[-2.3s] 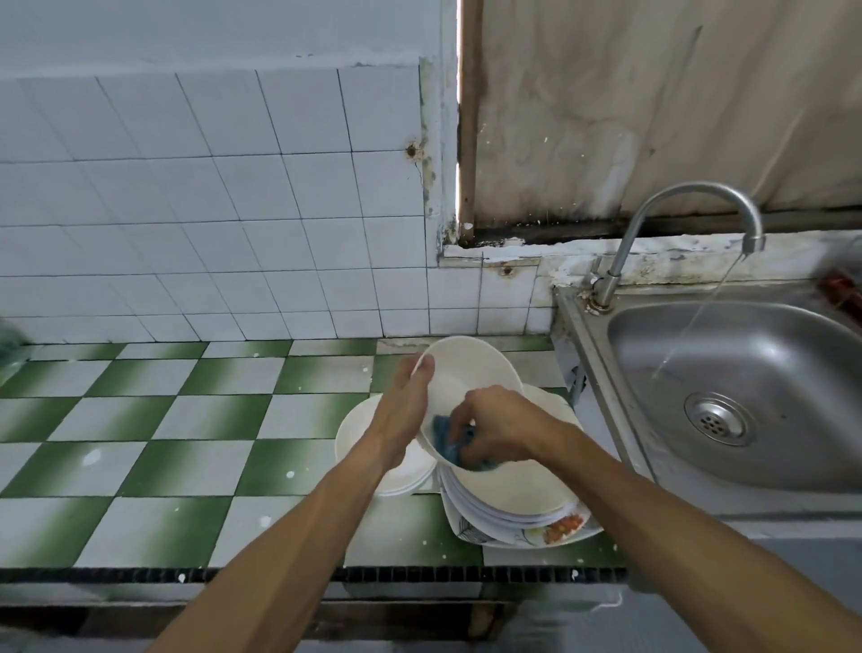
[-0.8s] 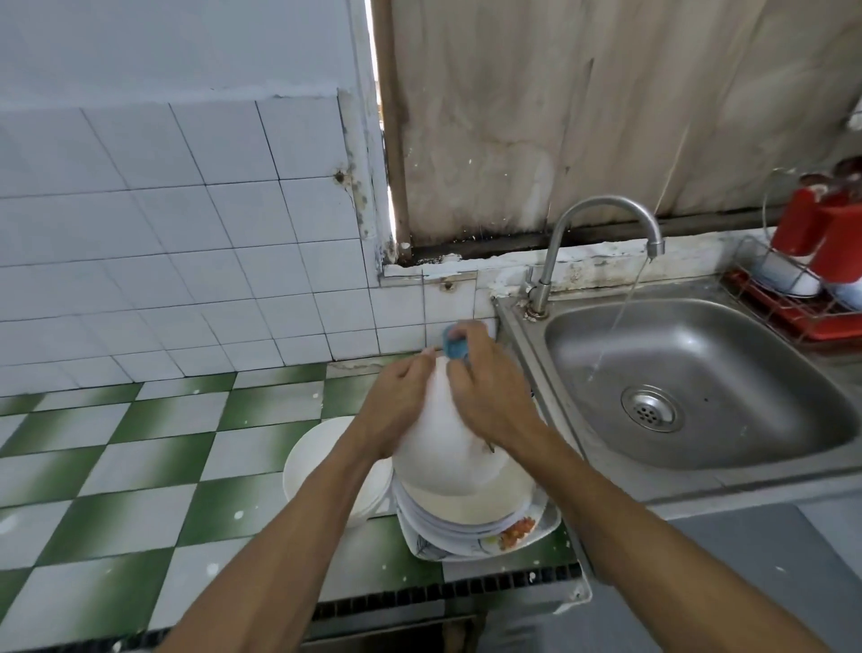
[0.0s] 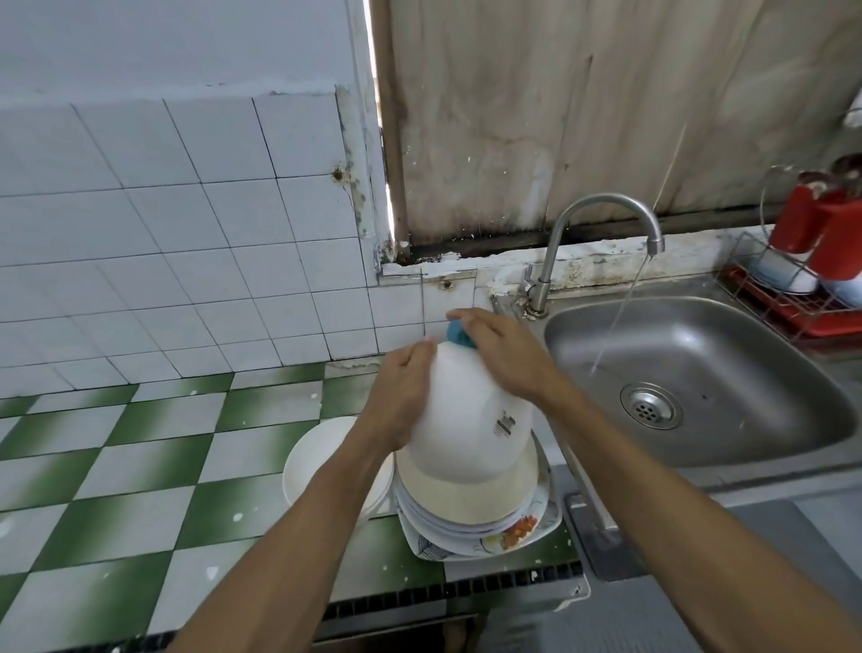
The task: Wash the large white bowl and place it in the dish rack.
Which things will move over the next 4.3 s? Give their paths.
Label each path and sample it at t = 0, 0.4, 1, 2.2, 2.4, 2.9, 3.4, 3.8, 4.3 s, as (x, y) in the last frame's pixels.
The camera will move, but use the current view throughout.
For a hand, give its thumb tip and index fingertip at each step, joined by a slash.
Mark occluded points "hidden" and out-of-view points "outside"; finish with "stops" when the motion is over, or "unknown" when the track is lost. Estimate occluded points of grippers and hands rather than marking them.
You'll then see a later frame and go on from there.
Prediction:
large white bowl: (465, 417) (422, 351) (458, 400) (532, 366) (565, 361) (685, 352) (752, 362) (708, 319) (800, 310)
blue cloth: (459, 333) (470, 355) (512, 339) (527, 407) (556, 390) (738, 329) (726, 363) (716, 390) (793, 386)
left hand: (428, 335)/(446, 365) (372, 364)/(395, 361) (416, 312)/(412, 357) (489, 319)/(503, 345) (520, 311)/(535, 342) (616, 320)/(618, 330) (681, 298)/(695, 319) (613, 315)/(633, 310) (811, 315)/(726, 283)
right hand: (467, 315)/(445, 314) (458, 379)/(476, 334) (476, 319)/(496, 362) (482, 353)/(479, 395) (530, 430)/(520, 397) (741, 304)/(713, 328) (725, 292)/(686, 293) (772, 327)/(719, 328) (841, 329)/(800, 340)

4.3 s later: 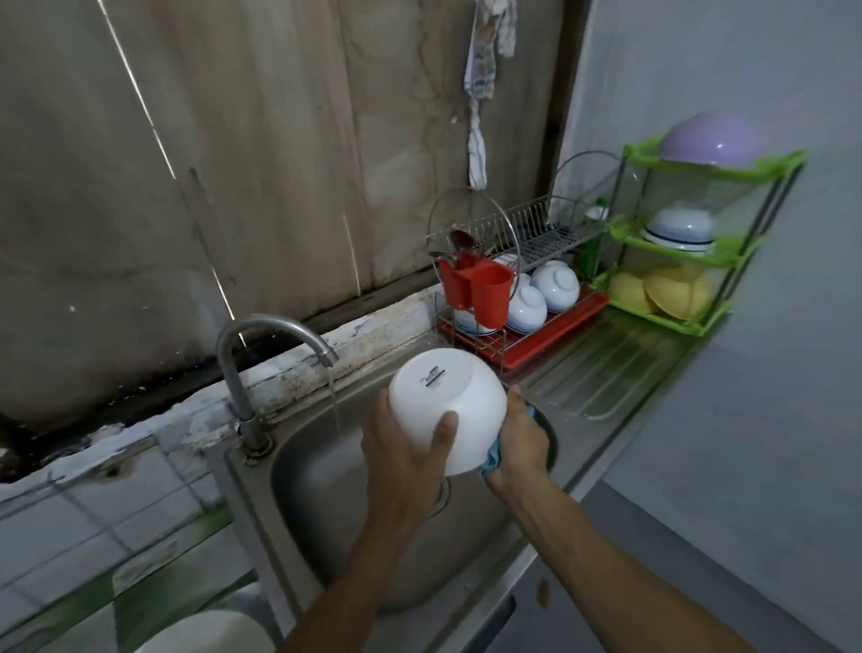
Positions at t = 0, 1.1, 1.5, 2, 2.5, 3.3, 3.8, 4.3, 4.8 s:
large white bowl: (448, 407) (766, 149) (795, 94) (797, 82) (781, 99) (808, 106) hidden hidden hidden
blue cloth: (494, 454) (771, 230) (798, 173) (808, 139) (794, 144) (680, 250) (528, 403) outside outside
left hand: (456, 410)/(400, 380) (780, 187)/(696, 124) (813, 122)/(737, 66) (815, 102)/(756, 64) (774, 111)/(751, 70) (663, 199)/(667, 204) (493, 358)/(495, 370) outside outside
right hand: (506, 387)/(486, 404) (808, 166)/(786, 181) (824, 118)/(804, 130) (813, 100)/(798, 123) (804, 102)/(793, 127) (676, 204)/(656, 229) (505, 356)/(483, 387) (255, 618)/outside outside

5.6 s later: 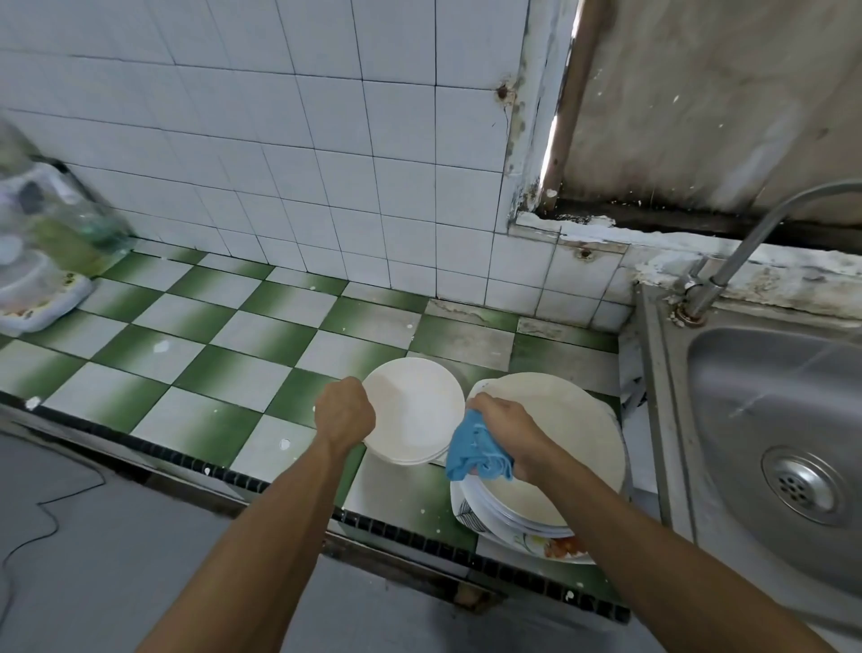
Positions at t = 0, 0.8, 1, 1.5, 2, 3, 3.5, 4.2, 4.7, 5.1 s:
large white bowl: (411, 407) (406, 403) (405, 402) (399, 418) (403, 403) (409, 375) (481, 356) (843, 451) outside (808, 421)
blue cloth: (475, 450) (475, 460) (468, 449) (456, 444) (457, 440) (477, 432) (540, 387) (831, 408) outside outside
left hand: (349, 413)/(350, 409) (349, 415)/(343, 418) (351, 415)/(343, 419) (353, 431)/(336, 423) (344, 408)/(337, 396) (428, 389)/(396, 347) (467, 319)/(442, 313) outside/(843, 375) outside (801, 311)/(813, 373)
right hand: (468, 402)/(464, 419) (449, 402)/(469, 429) (441, 418)/(470, 423) (447, 418)/(453, 399) (449, 409)/(454, 383) (469, 398)/(472, 398) (569, 356)/(559, 362) (845, 405)/outside outside outside

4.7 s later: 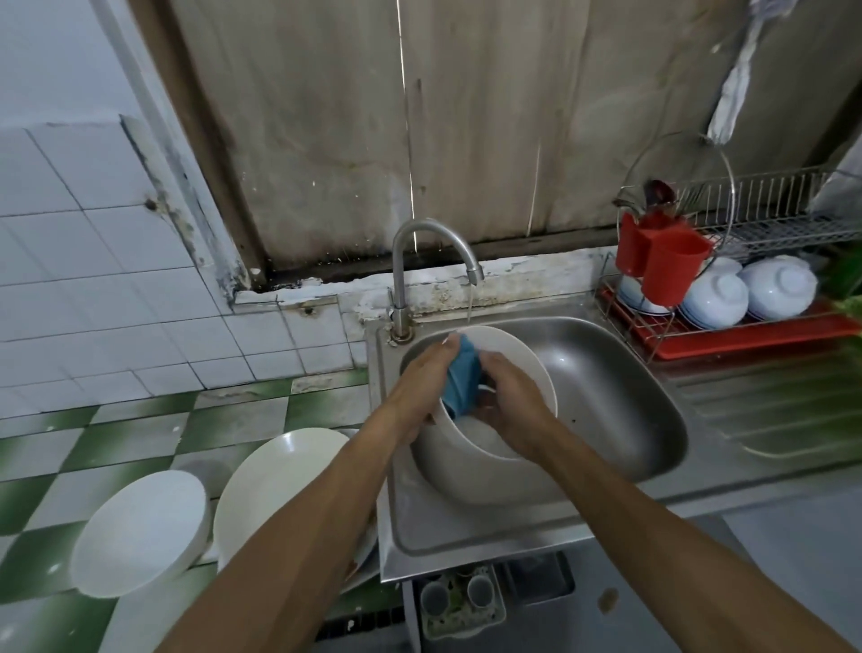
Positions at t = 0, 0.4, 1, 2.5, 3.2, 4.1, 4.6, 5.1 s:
large white bowl: (493, 394) (425, 396) (410, 365) (431, 403) (463, 389) (461, 395) (452, 391) (480, 376)
blue cloth: (462, 377) (471, 388) (416, 372) (506, 387) (453, 383) (477, 443) (510, 378) (447, 356)
left hand: (459, 332)/(470, 354) (377, 325)/(414, 362) (366, 361)/(386, 370) (386, 296)/(394, 359) (420, 355)/(450, 368) (415, 345)/(438, 368) (407, 337)/(442, 365) (424, 360)/(457, 360)
right hand: (473, 356)/(460, 363) (421, 395)/(418, 364) (386, 422)/(380, 414) (468, 294)/(462, 347) (456, 373)/(459, 334) (434, 409)/(432, 437) (486, 326)/(485, 352) (435, 390)/(440, 344)

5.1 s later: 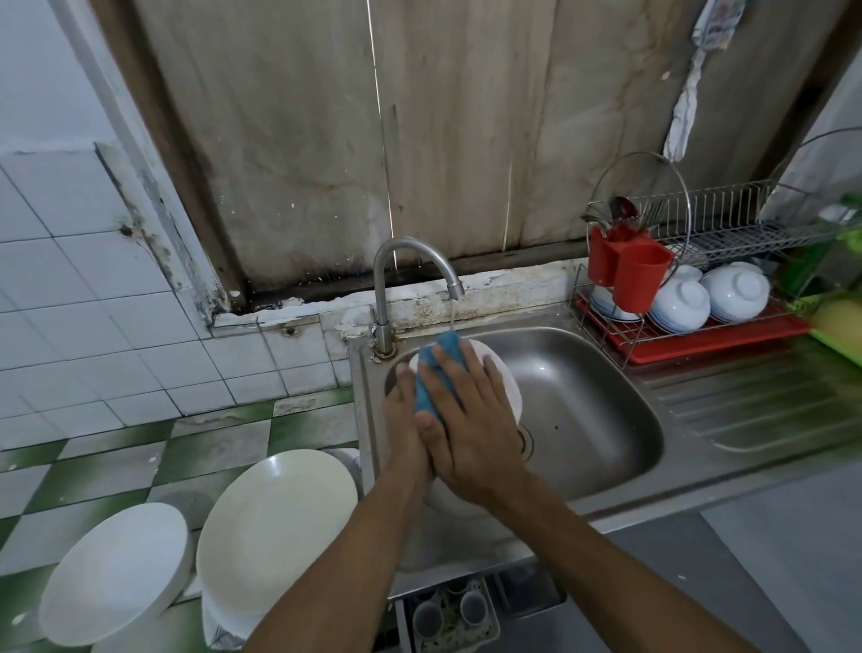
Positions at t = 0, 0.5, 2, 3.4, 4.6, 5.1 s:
large white bowl: (469, 388) (466, 415) (503, 410) (527, 420) (551, 409) (648, 376)
blue cloth: (436, 369) (514, 385) (484, 401) (606, 366) (575, 343) (743, 425)
left hand: (413, 374)/(445, 373) (410, 350)/(426, 362) (456, 379)/(476, 358) (477, 388)/(492, 394) (505, 343)/(531, 357) (562, 329)/(591, 342)
right hand: (426, 404)/(428, 357) (521, 333)/(494, 362) (479, 399)/(480, 381) (602, 337)/(600, 351) (559, 353)/(551, 342) (723, 340)/(688, 340)

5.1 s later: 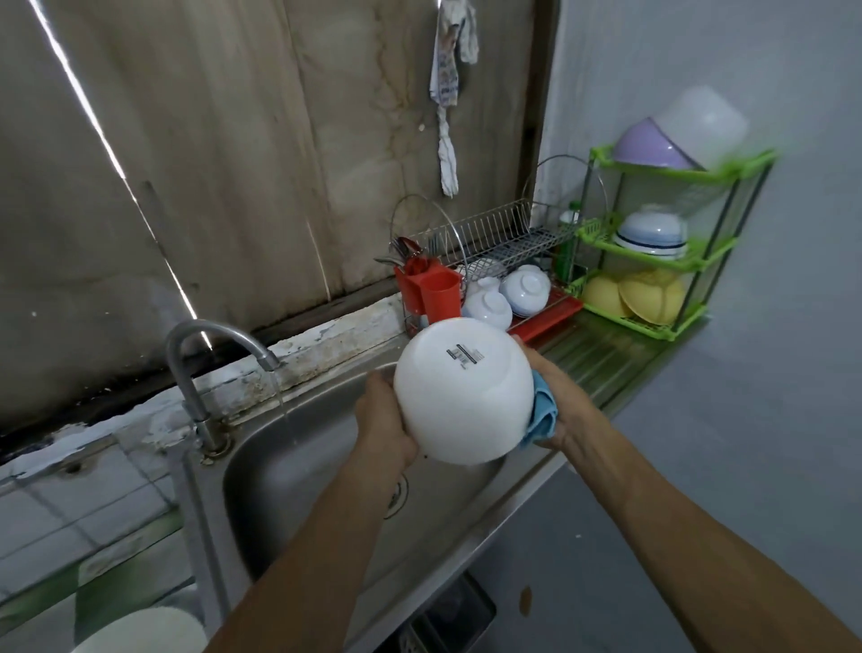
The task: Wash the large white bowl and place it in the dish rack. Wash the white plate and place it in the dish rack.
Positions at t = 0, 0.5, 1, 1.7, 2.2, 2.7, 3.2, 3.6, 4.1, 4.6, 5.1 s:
large white bowl: (463, 390) (623, 264) (705, 93) (667, 86) (673, 91) (685, 89) (685, 89) hidden hidden hidden hidden
blue cloth: (540, 409) (670, 318) (757, 159) (707, 121) (714, 126) (699, 126) (571, 282) (375, 445) outside outside outside
left hand: (383, 369)/(411, 374) (654, 299)/(587, 226) (735, 99)/(662, 83) (677, 82)/(626, 112) (660, 95)/(631, 89) (650, 101)/(640, 98) (532, 240)/(538, 262) (326, 405)/(345, 426) outside outside outside
right hand: (509, 342)/(482, 350) (677, 252)/(638, 266) (778, 58)/(742, 97) (684, 67)/(698, 84) (686, 76)/(705, 98) (689, 71)/(702, 102) (544, 235)/(532, 258) (333, 398)/(326, 426) outside outside outside

